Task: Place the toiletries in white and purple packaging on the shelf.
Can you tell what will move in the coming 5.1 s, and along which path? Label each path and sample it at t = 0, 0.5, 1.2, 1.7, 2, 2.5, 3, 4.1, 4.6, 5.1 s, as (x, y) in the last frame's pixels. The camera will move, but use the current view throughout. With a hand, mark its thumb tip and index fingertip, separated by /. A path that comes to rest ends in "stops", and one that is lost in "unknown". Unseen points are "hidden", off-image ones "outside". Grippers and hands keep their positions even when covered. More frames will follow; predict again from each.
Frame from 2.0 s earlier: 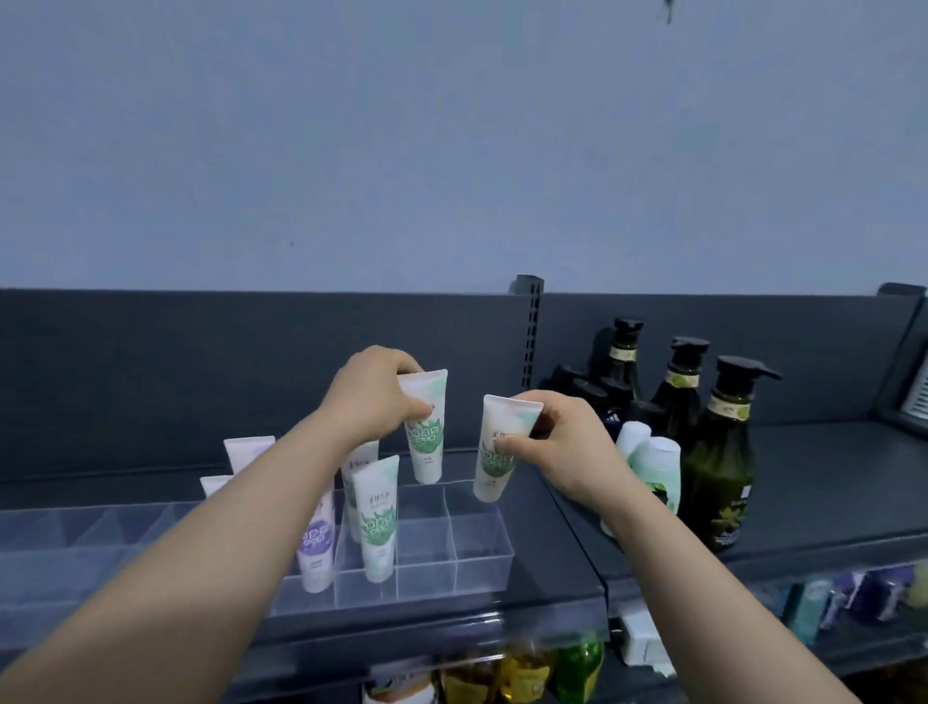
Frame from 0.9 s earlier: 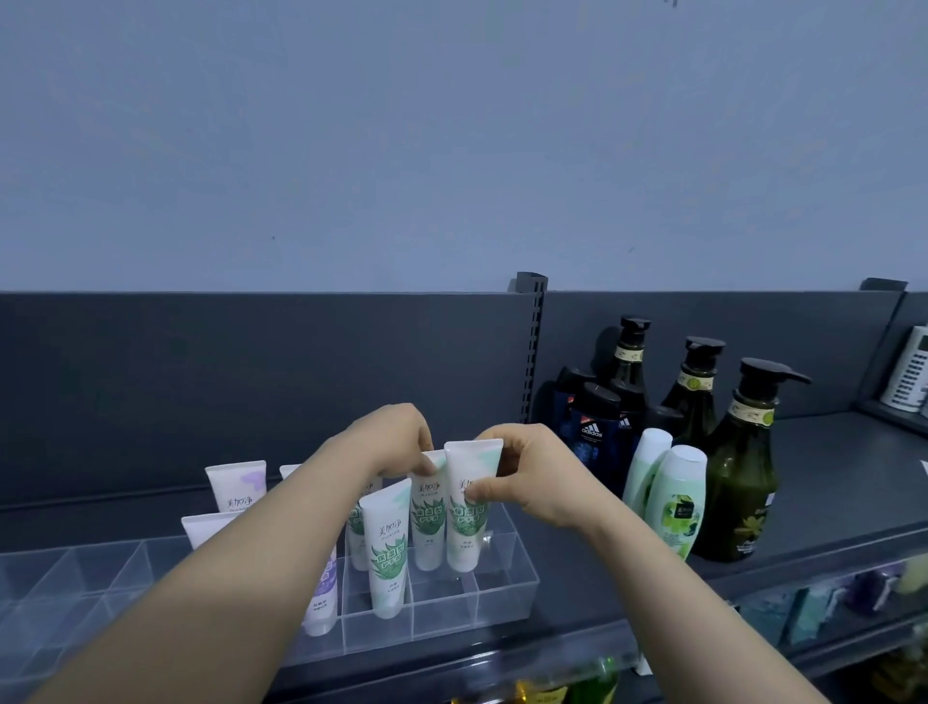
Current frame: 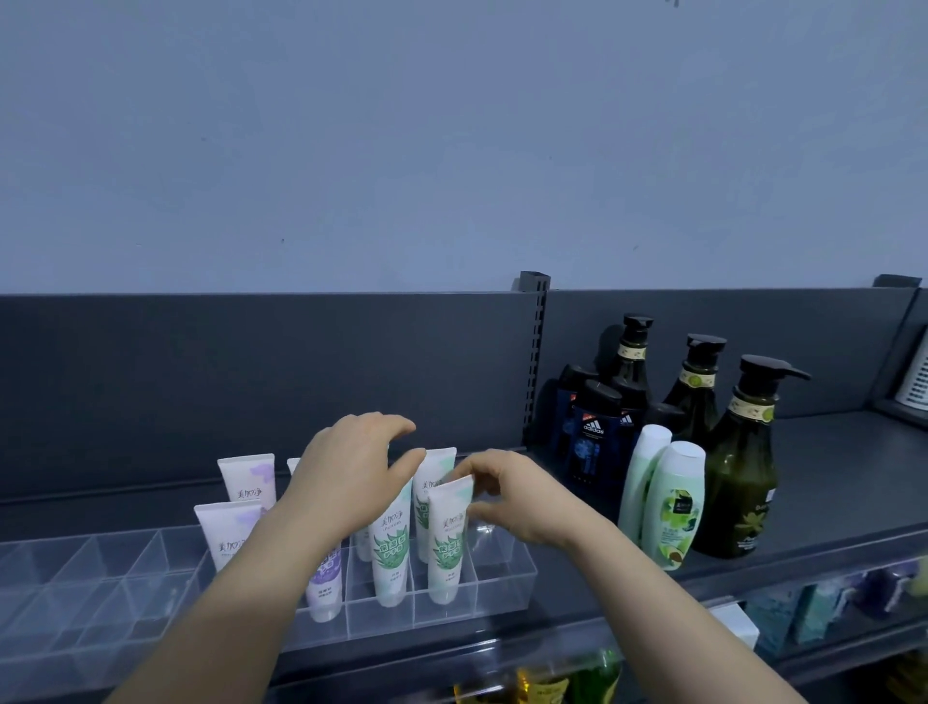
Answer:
white tube with green leaf print: hidden hidden outside outside outside outside outside (690, 633) (559, 437) (509, 436)
white tube with purple print: hidden hidden outside outside outside outside outside (737, 661) (612, 503) (549, 500)
left hand: (423, 436)/(418, 412) (497, 461)/(488, 422) outside/(733, 686) outside outside outside outside (690, 635)/(680, 621) (552, 437)/(545, 413) (504, 434)/(489, 424)
right hand: (468, 512)/(447, 492) (543, 492)/(523, 440) outside outside outside outside outside outside/(733, 667) (639, 527)/(614, 505) (563, 493)/(559, 465)

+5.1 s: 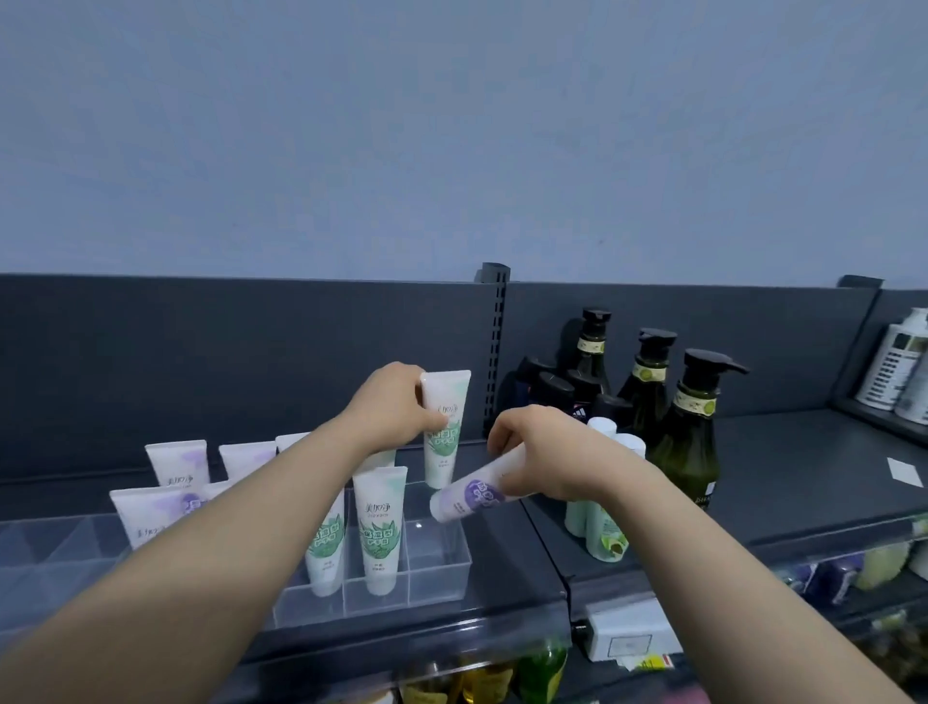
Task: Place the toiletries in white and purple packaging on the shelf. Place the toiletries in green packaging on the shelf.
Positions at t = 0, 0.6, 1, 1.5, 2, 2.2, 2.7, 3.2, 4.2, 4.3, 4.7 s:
white tube with green leaf print: (444, 425) (427, 478) (422, 488) (412, 463) stops
white tube with purple print: (478, 489) (458, 505) (449, 519) (433, 514) stops
left hand: (443, 424)/(429, 413) (430, 473)/(415, 443) (426, 461)/(415, 445) (414, 417)/(405, 390) (534, 493)/(520, 442) (607, 582)/(588, 523) outside outside outside outside outside
right hand: (489, 483)/(491, 454) (467, 489)/(474, 471) (469, 486)/(459, 486) (462, 454)/(455, 421) (556, 511)/(554, 446) (637, 608)/(628, 544) outside outside outside outside outside

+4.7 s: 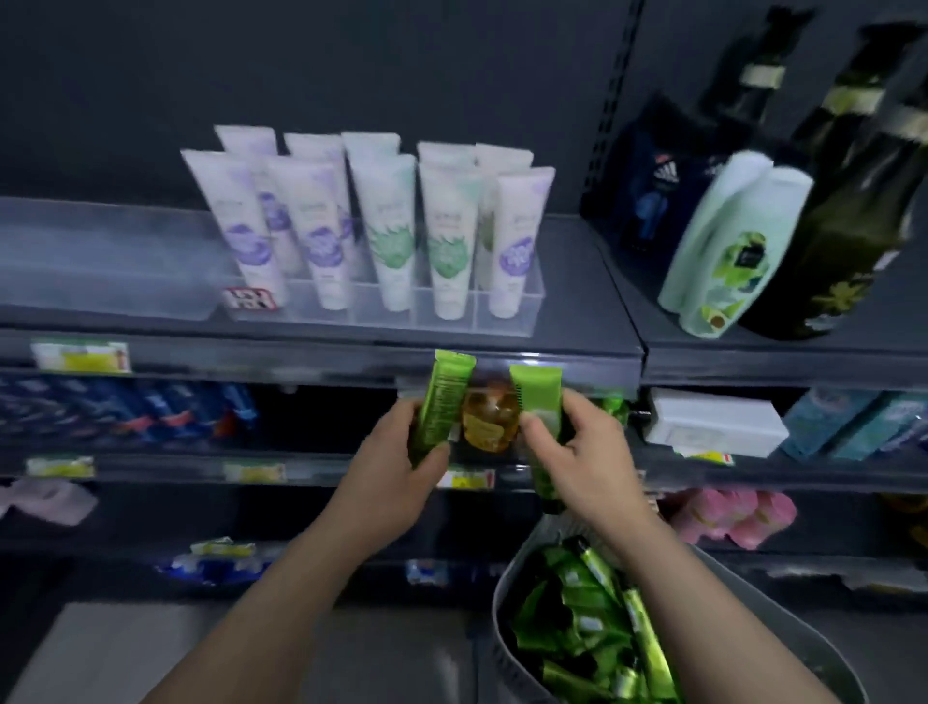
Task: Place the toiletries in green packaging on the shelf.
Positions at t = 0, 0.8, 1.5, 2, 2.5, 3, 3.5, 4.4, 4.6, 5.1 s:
green tube with black cap: (442, 405) outside outside outside outside outside stops
green tube with black cap: (539, 428) outside outside outside outside outside outside outside stops
left hand: (447, 446)/(445, 432) outside outside outside outside outside outside outside outside (284, 465)/(339, 432)
right hand: (523, 417)/(525, 417) outside outside outside outside outside outside outside outside (352, 583)/(417, 545)

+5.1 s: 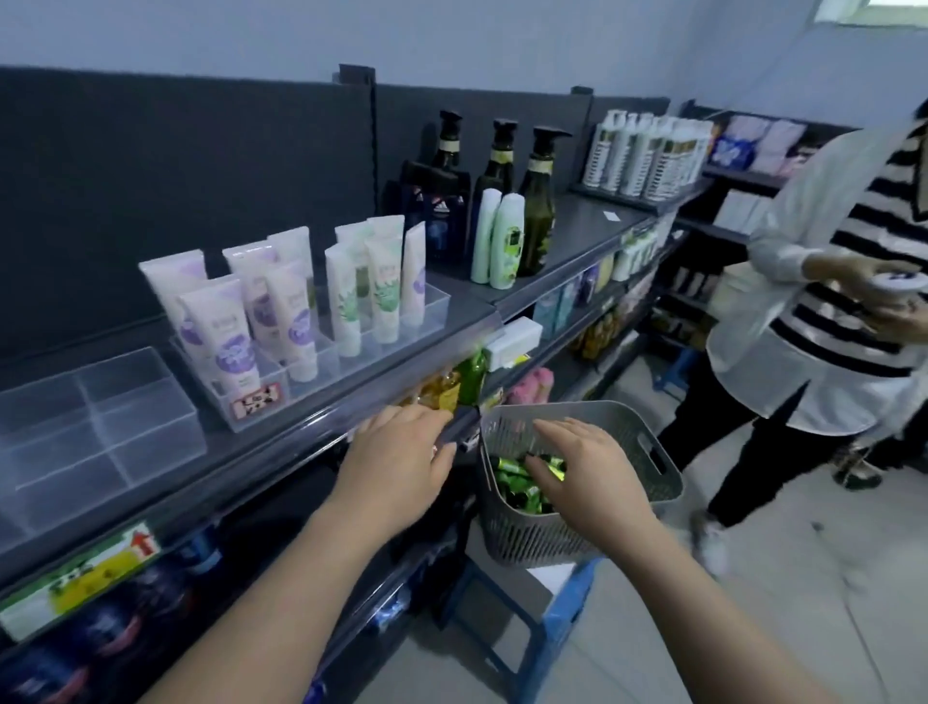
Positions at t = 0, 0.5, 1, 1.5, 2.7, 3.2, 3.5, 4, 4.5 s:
green tube with black cap: hidden hidden (564, 456) (557, 475) (506, 387) (341, 442) outside hidden hidden
green tube with black cap: hidden (590, 435) (593, 456) (589, 471) (540, 421) (412, 472) (142, 591) hidden hidden
left hand: (454, 439)/(455, 409) (536, 415)/(535, 407) (545, 454)/(556, 453) (535, 472)/(539, 469) (503, 415)/(504, 391) (345, 468)/(344, 447) outside unknown
right hand: (527, 462)/(533, 425) (589, 442)/(595, 424) (601, 465)/(602, 454) (603, 480)/(598, 467) (555, 426)/(550, 416) (434, 476)/(424, 451) (175, 595)/(159, 550) unknown

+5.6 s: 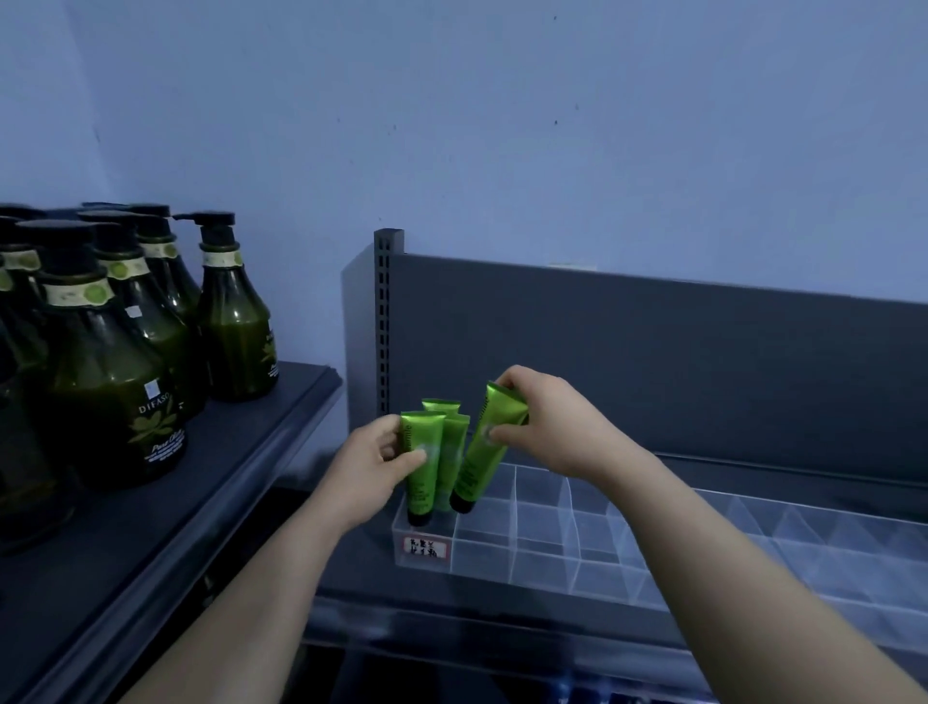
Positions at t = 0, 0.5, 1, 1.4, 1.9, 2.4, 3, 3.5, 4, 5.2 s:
green tube with black cap: (486, 449) (453, 464) (443, 492) stops
left hand: (426, 454)/(433, 431) (427, 472)/(433, 450) (417, 468)/(431, 452) (426, 400)/(427, 374) (658, 446)/(650, 408) outside outside outside outside outside
right hand: (486, 430)/(494, 403) (452, 447)/(451, 414) (440, 481)/(433, 442) (471, 430)/(476, 400) (710, 496)/(716, 459) outside outside outside outside outside

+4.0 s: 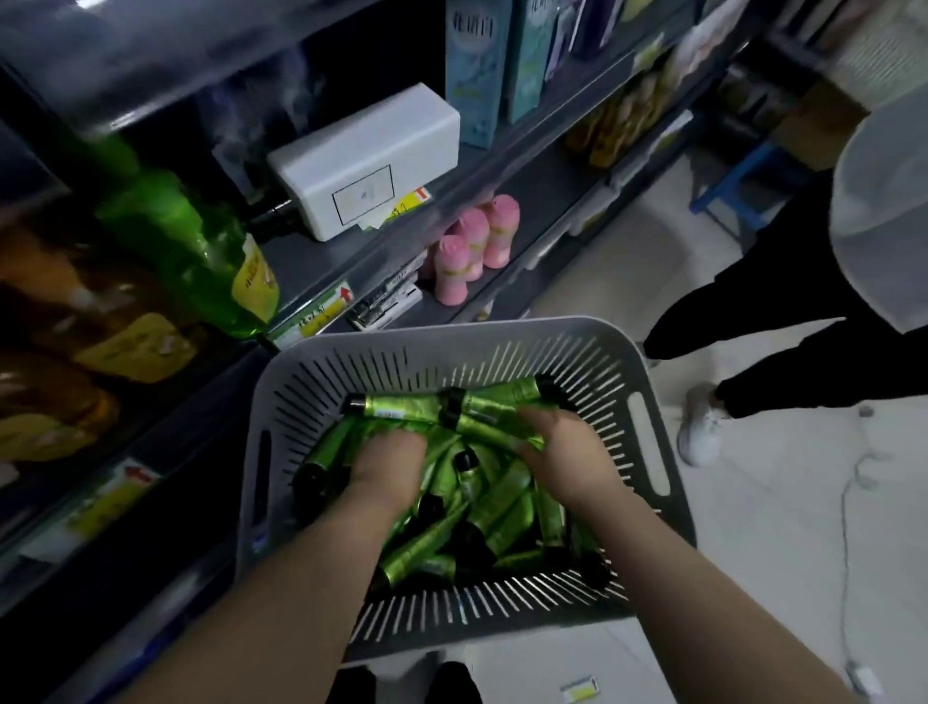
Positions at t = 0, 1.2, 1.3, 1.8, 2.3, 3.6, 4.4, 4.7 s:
green tube with black cap: hidden (8, 548) outside hidden hidden hidden hidden hidden
green tube with black cap: (490, 433) (274, 429) (154, 466) hidden hidden hidden hidden hidden
left hand: (406, 465)/(413, 460) (79, 533)/(45, 494) outside unknown
right hand: (516, 442)/(518, 407) (261, 431)/(314, 425) (120, 462)/(198, 443) unknown

